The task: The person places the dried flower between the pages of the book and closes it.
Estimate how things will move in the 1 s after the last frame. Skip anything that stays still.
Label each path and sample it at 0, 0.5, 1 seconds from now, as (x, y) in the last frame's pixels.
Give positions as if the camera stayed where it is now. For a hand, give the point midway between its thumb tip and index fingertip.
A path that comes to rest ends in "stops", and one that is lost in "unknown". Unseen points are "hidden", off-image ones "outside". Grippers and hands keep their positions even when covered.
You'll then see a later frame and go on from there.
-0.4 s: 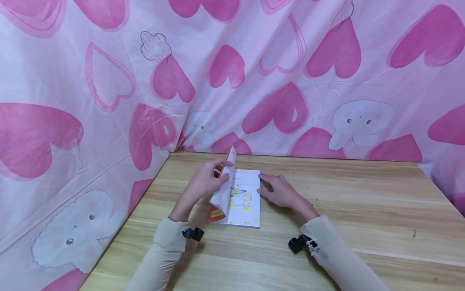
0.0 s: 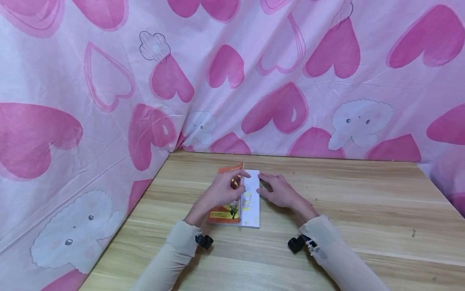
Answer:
left hand: (248, 183) (259, 191) (261, 198)

